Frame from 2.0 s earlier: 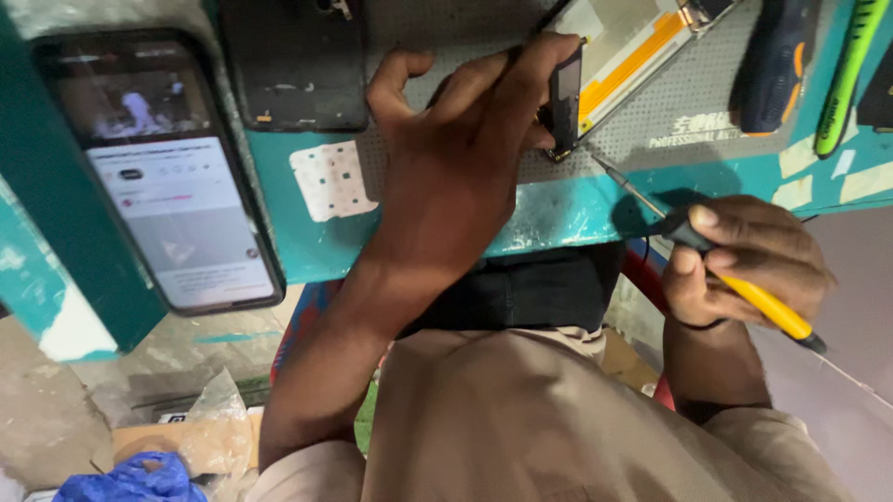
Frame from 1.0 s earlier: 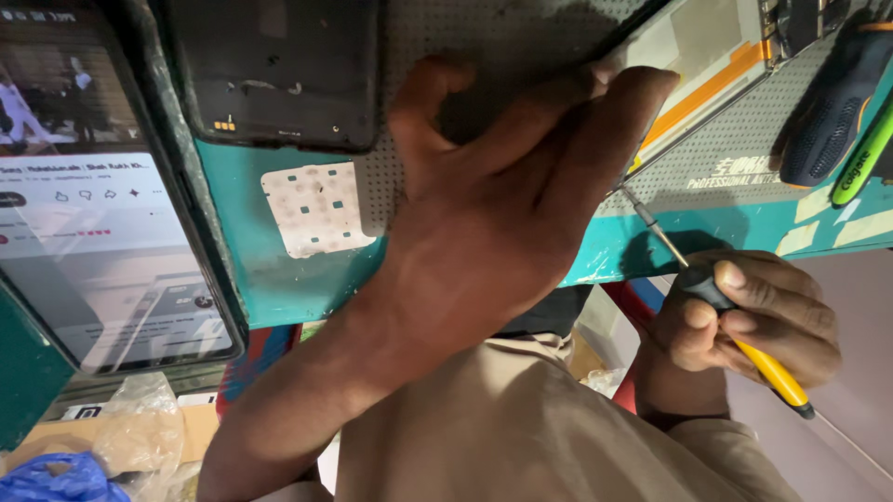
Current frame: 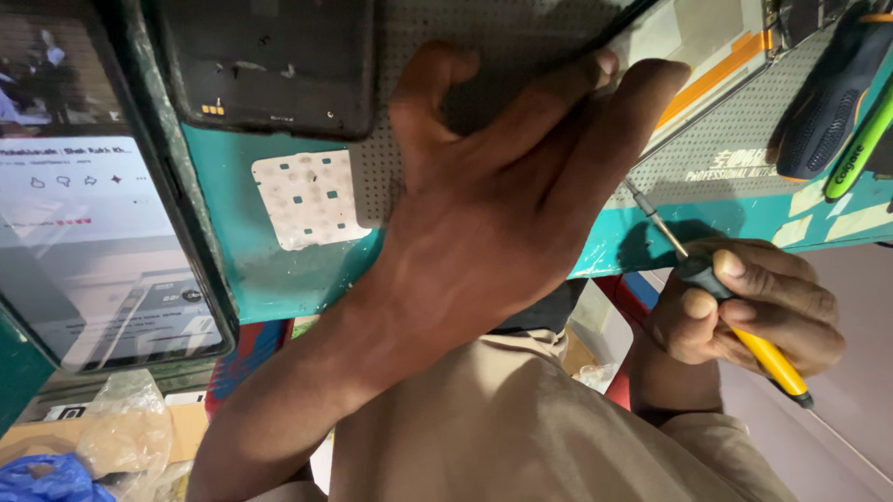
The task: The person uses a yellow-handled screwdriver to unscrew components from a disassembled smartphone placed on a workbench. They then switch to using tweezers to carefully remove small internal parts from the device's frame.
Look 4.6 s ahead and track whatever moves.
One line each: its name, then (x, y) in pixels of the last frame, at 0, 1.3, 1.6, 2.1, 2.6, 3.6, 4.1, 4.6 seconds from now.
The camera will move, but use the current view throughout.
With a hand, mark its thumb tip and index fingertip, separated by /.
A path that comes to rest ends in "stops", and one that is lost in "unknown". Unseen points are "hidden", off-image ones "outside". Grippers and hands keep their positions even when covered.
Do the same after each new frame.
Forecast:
yellow-handled soldering iron: (726, 304) (733, 302) (797, 324) outside (882, 344) (847, 300) (826, 290) (807, 281)
disassembled smartphone frame with orange strip: (705, 63) (707, 71) (742, 141) (853, 191) (839, 206) (829, 338) (785, 299) (746, 264)
left hand: (587, 155)/(631, 79) (582, 157)/(629, 83) (596, 208)/(649, 126) (648, 271)/(767, 222) (701, 309)/(745, 286) (733, 346)/(821, 357) unknown
right hand: (702, 291)/(749, 299) (703, 297)/(765, 298) (793, 328)/(847, 316) outside (846, 348)/(889, 361) (826, 310)/(832, 294) unknown

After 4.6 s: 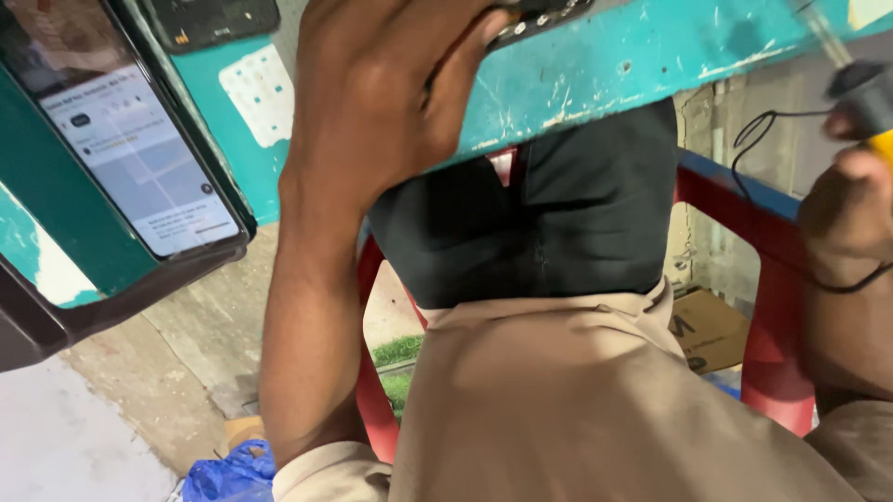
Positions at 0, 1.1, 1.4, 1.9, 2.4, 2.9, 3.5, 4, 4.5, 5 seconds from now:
yellow-handled soldering iron: (868, 105) (808, 145) (826, 100) (774, 74) (757, 89) (769, 82) (800, 74) (784, 78) (765, 74) (759, 73)
disassembled smartphone frame with orange strip: (541, 11) outside outside outside outside outside hidden hidden hidden hidden
left hand: (477, 32)/(492, 3) outside (455, 23)/outside (437, 28)/outside (434, 24)/outside (434, 31)/(441, 16) (450, 12)/(450, 21) (451, 11)/(454, 8) (455, 18)/(458, 3) (459, 8)/(456, 6)
right hand: (877, 138)/outside (840, 161)/(816, 125) (855, 135)/(863, 71) (780, 91)/(798, 58) (737, 111)/(778, 63) (772, 96)/(809, 53) (813, 84)/(831, 41) (768, 86)/(817, 46) (760, 92)/(813, 50) (753, 87)/(816, 44)

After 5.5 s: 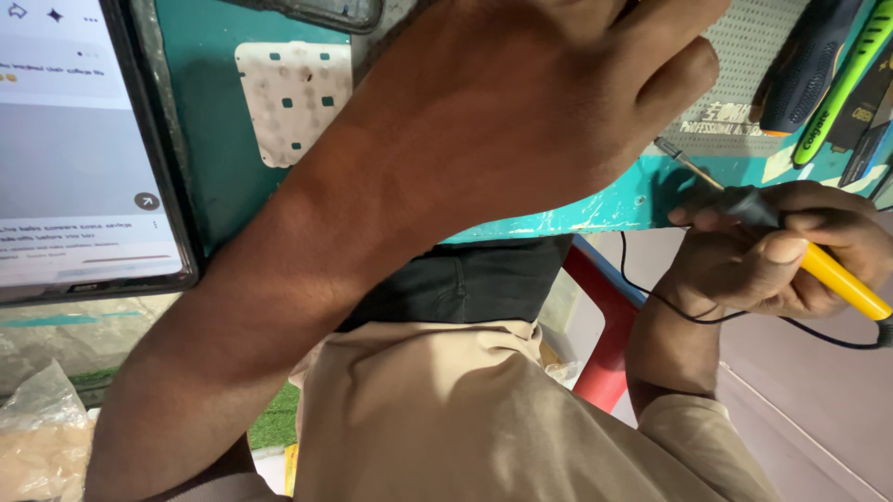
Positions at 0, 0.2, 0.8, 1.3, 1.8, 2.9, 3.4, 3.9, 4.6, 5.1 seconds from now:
yellow-handled soldering iron: (781, 231) (780, 232) (767, 235) (772, 218) (772, 216) (763, 220) (760, 221) (758, 228) (742, 237) (783, 239)
disassembled smartphone frame with orange strip: hidden hidden outside outside outside outside outside stops
left hand: (602, 85)/(614, 70) (608, 86)/(618, 65) (618, 60)/(617, 35) (596, 56)/(609, 47) (592, 62)/(609, 54) (614, 65)/(624, 49) (623, 66)/(631, 47) (622, 64)/(638, 44) (618, 66)/(638, 44) (611, 63)/(628, 48)
right hand: (799, 246)/(815, 221) (799, 246)/(816, 225) (777, 246)/(797, 223) (787, 228)/(802, 206) (787, 227)/(800, 200) (760, 237)/(789, 212) (762, 233)/(782, 211) (733, 245)/(786, 216) (694, 233)/(770, 217) (758, 237)/(793, 220)

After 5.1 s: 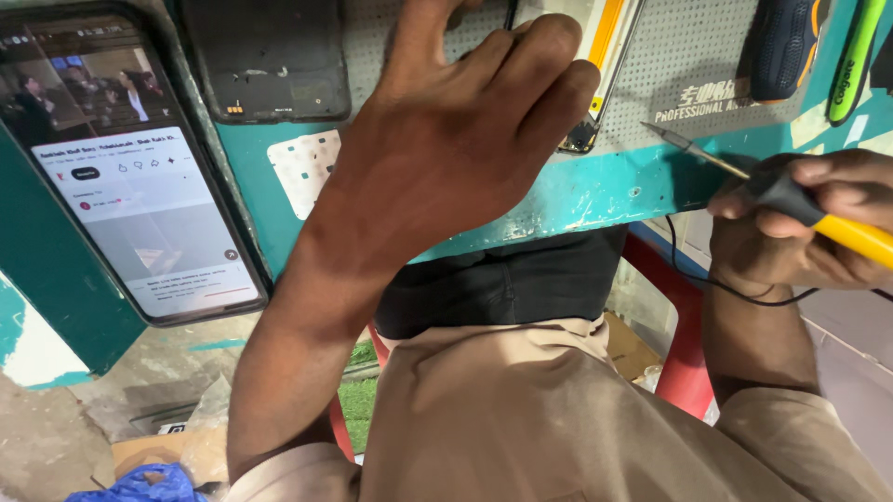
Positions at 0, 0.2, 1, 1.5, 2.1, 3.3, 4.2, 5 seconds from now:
yellow-handled soldering iron: (802, 209) (789, 218) (804, 188) (804, 201) (777, 213) (758, 240) (765, 237) (784, 232)
disassembled smartphone frame with orange strip: (593, 35) (587, 39) (588, 75) (585, 81) (591, 78) (589, 61) (591, 57) (591, 54)
left hand: (525, 102)/(533, 89) (519, 106)/(534, 89) (498, 142)/(509, 113) (486, 143)/(493, 126) (493, 135)/(505, 116) (500, 131)/(502, 113) (488, 120)/(495, 102) (492, 117)/(500, 89)
right hand: (769, 212)/(815, 186) (762, 220)/(830, 183) (820, 240)/(790, 203) (817, 238)/(784, 226) (756, 224)/(796, 206) (727, 219)/(785, 213) (719, 211)/(796, 206) (763, 198)/(875, 212)

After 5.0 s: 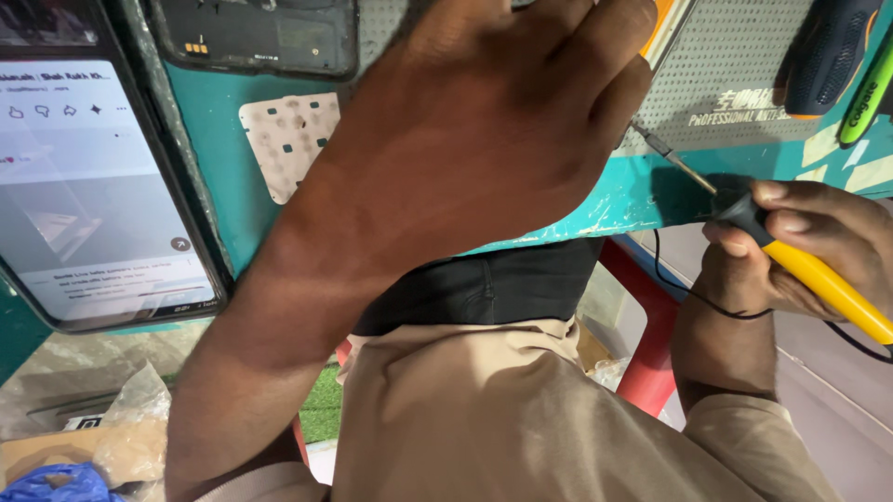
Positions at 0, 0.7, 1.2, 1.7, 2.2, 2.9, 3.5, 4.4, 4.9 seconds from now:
yellow-handled soldering iron: (767, 244) (773, 246) (771, 242) (771, 202) (764, 204) (751, 224) (756, 235) (749, 236) (745, 235)
disassembled smartphone frame with orange strip: (667, 28) (661, 20) (658, 18) (639, 9) (637, 15) (634, 15) (644, 15) stops
left hand: (538, 91)/(548, 59) (542, 95)/(551, 65) (543, 94)/(543, 64) (542, 97)/(535, 79) (549, 100)/(537, 95) (563, 103)/(530, 97) (568, 88)/(533, 100) (570, 79)/(537, 93) (576, 78)/(525, 101)
right hand: (750, 209)/(854, 231) (741, 228)/(804, 219) (738, 211)/(795, 210) (751, 204)/(792, 182) (745, 216)/(773, 183) (705, 211)/(770, 205) (701, 222)/(766, 214) (701, 219)/(757, 211) (696, 215)/(754, 213)

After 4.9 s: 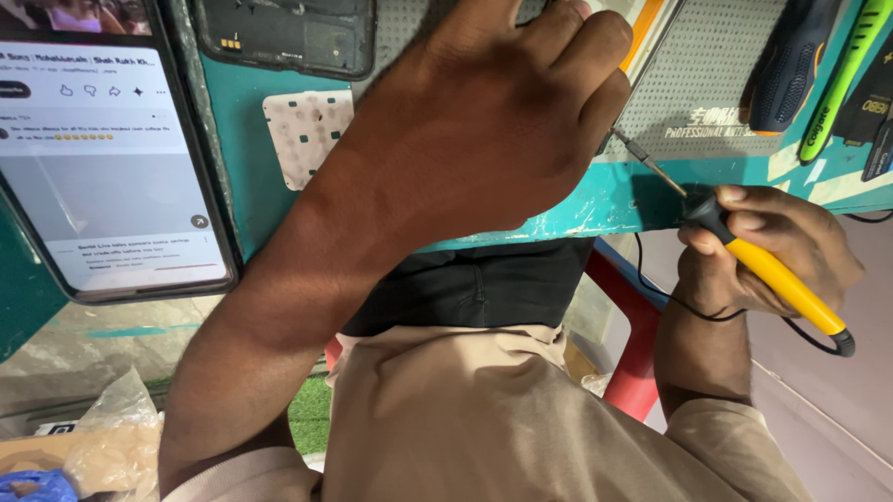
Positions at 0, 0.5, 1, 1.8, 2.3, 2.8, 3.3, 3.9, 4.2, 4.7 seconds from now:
left hand: (586, 84)/(539, 104) (579, 85)/(542, 96) (573, 88)/(545, 92) (569, 95)/(548, 83) (568, 94)/(552, 77) (567, 103)/(545, 85) (570, 99)/(548, 80) (564, 98)/(549, 79) (562, 96)/(552, 75) (566, 87)/(537, 103)
right hand: (687, 222)/(741, 222) (690, 213)/(744, 223) (689, 227)/(743, 219) (687, 223)/(737, 227) (684, 225)/(735, 228) (695, 220)/(742, 230) (691, 220)/(740, 226) (690, 222)/(742, 227) (692, 211)/(746, 221) (701, 214)/(762, 209)

